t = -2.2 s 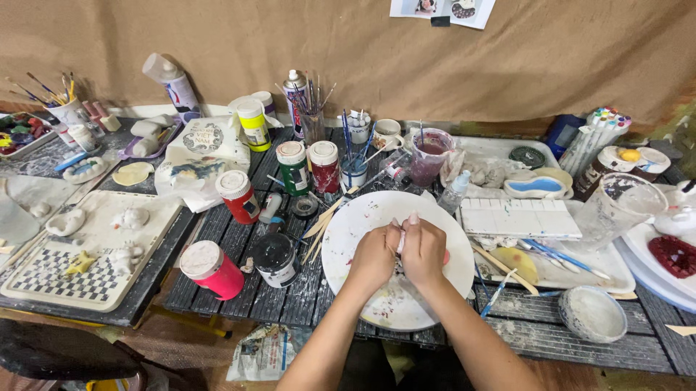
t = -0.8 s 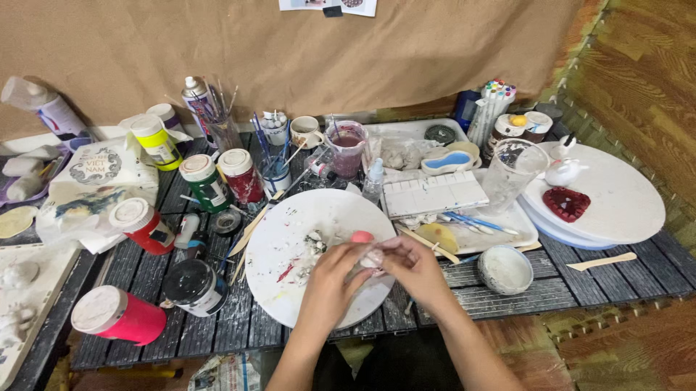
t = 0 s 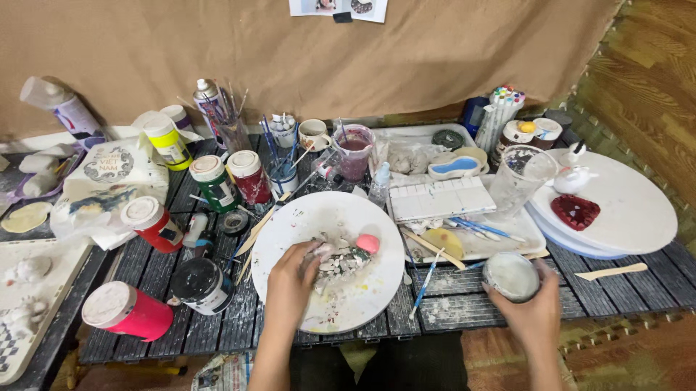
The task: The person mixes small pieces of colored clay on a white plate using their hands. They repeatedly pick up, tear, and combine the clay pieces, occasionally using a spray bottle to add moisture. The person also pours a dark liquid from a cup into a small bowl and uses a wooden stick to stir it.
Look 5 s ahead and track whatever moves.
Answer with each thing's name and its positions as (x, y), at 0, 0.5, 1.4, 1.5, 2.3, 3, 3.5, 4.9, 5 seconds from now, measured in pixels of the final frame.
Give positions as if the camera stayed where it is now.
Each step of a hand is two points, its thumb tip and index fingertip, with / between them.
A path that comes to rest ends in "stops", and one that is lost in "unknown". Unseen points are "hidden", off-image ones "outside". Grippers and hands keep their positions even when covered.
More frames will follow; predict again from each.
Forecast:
small white ceramic bowl: (511, 277) (429, 268) (314, 199) (311, 194) (318, 167) (320, 166) (319, 167) (315, 187) (317, 192)
clear plastic cup of purple water with a brush: (355, 152) (355, 152) (345, 144) (338, 145) (341, 135) (331, 138) (328, 139) (347, 145) (346, 145)
pale pink clay ball: (322, 251) (303, 238) stops
left hand: (318, 260)/(315, 242) (389, 311)/(374, 251) (334, 230)/(300, 183) (330, 225)/(298, 180) (333, 193)/(300, 158) (336, 192)/(301, 153) (334, 190)/(301, 155) (322, 213)/(306, 170) (323, 218)/(308, 172)
right hand: (487, 287)/(542, 263) (420, 302)/(463, 236) (344, 176)/(331, 158) (339, 172)/(328, 152) (349, 154)/(334, 115) (352, 159)/(319, 125) (355, 158)/(317, 125) (344, 154)/(352, 117) (344, 155)/(352, 117)

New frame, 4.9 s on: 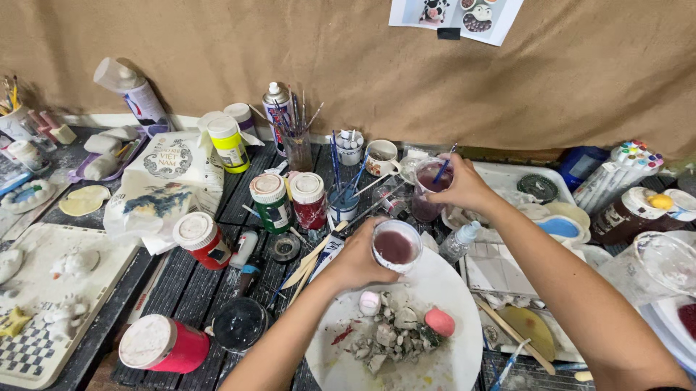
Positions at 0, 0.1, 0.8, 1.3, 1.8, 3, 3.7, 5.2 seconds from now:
small white ceramic bowl: (395, 247) (397, 254) (398, 262) (413, 275) stops
coral pink clay ball: (439, 321) (439, 321) (439, 319) (419, 254) (418, 279) stops
pile of gray clay scraps: (394, 335) (394, 335) (394, 335) (394, 335) (394, 335) (395, 332) (394, 344) (395, 356)
left hand: (398, 280)/(385, 218) (399, 287)/(388, 223) (401, 296)/(386, 228) (363, 268)/(364, 245) (359, 294)/(358, 270) (371, 318)/(363, 290) (382, 377)/(370, 322) (368, 348)/(371, 336)
right hand: (427, 199)/(444, 155) (427, 200)/(443, 155) (453, 342)/(435, 313) (431, 279)/(421, 248) (435, 258)/(428, 244) (432, 333)/(424, 306) (416, 365)/(417, 318) (415, 377)/(416, 342)

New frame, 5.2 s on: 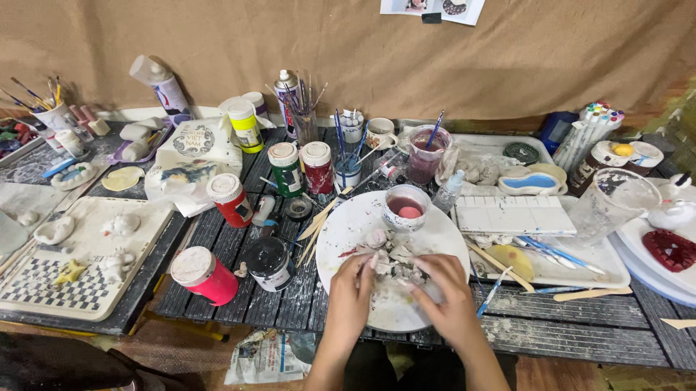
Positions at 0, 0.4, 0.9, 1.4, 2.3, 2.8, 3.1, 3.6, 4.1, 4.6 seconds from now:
pile of gray clay scraps: (395, 264) (398, 262) (395, 259) (406, 262) (394, 262) (395, 262) (395, 262) (395, 262) (394, 258) (380, 253)
wooden sculpting tool: (501, 267) (501, 267) (501, 267) (501, 267) (501, 267) (490, 255) (491, 259) (504, 245) (511, 252) (506, 278)
left hand: (372, 265)/(375, 258) (394, 265)/(391, 265) (392, 255)/(393, 265) (391, 271)/(382, 249) (381, 272)/(378, 248) (365, 265)/(362, 244) (375, 276)/(373, 254) (386, 287)/(386, 264) (421, 285)/(417, 270) (402, 293)/(401, 275)
right hand: (413, 288)/(412, 258) (406, 266)/(408, 262) (399, 260)/(400, 269) (429, 255)/(438, 268) (482, 284)/(493, 278) (497, 269)/(505, 266) (505, 269)/(512, 263) (507, 253)/(515, 249) (515, 255)/(506, 244) (497, 319)/(490, 249)

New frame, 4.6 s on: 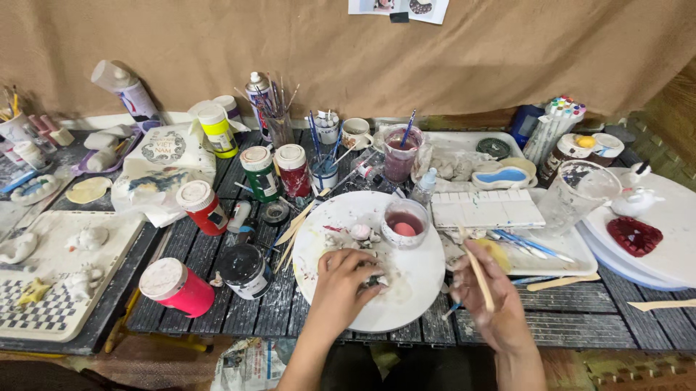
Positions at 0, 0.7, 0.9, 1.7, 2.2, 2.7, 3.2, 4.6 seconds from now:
wooden sculpting tool: (477, 273) (439, 289) (432, 289) (403, 279) (389, 268) (392, 258) (388, 264) (408, 307)
left hand: (380, 292)/(379, 274) (400, 284)/(400, 266) (396, 284)/(388, 251) (393, 286)/(383, 260) (393, 283)/(382, 262) (395, 282)/(385, 267) (394, 282)/(385, 268) (387, 288)/(385, 267)
right hand: (472, 313)/(464, 244) (448, 281)/(445, 283) (441, 280)/(437, 281) (419, 271)/(417, 273) (410, 256)/(409, 254) (408, 244)/(408, 236) (404, 255)/(404, 233) (424, 282)/(425, 288)

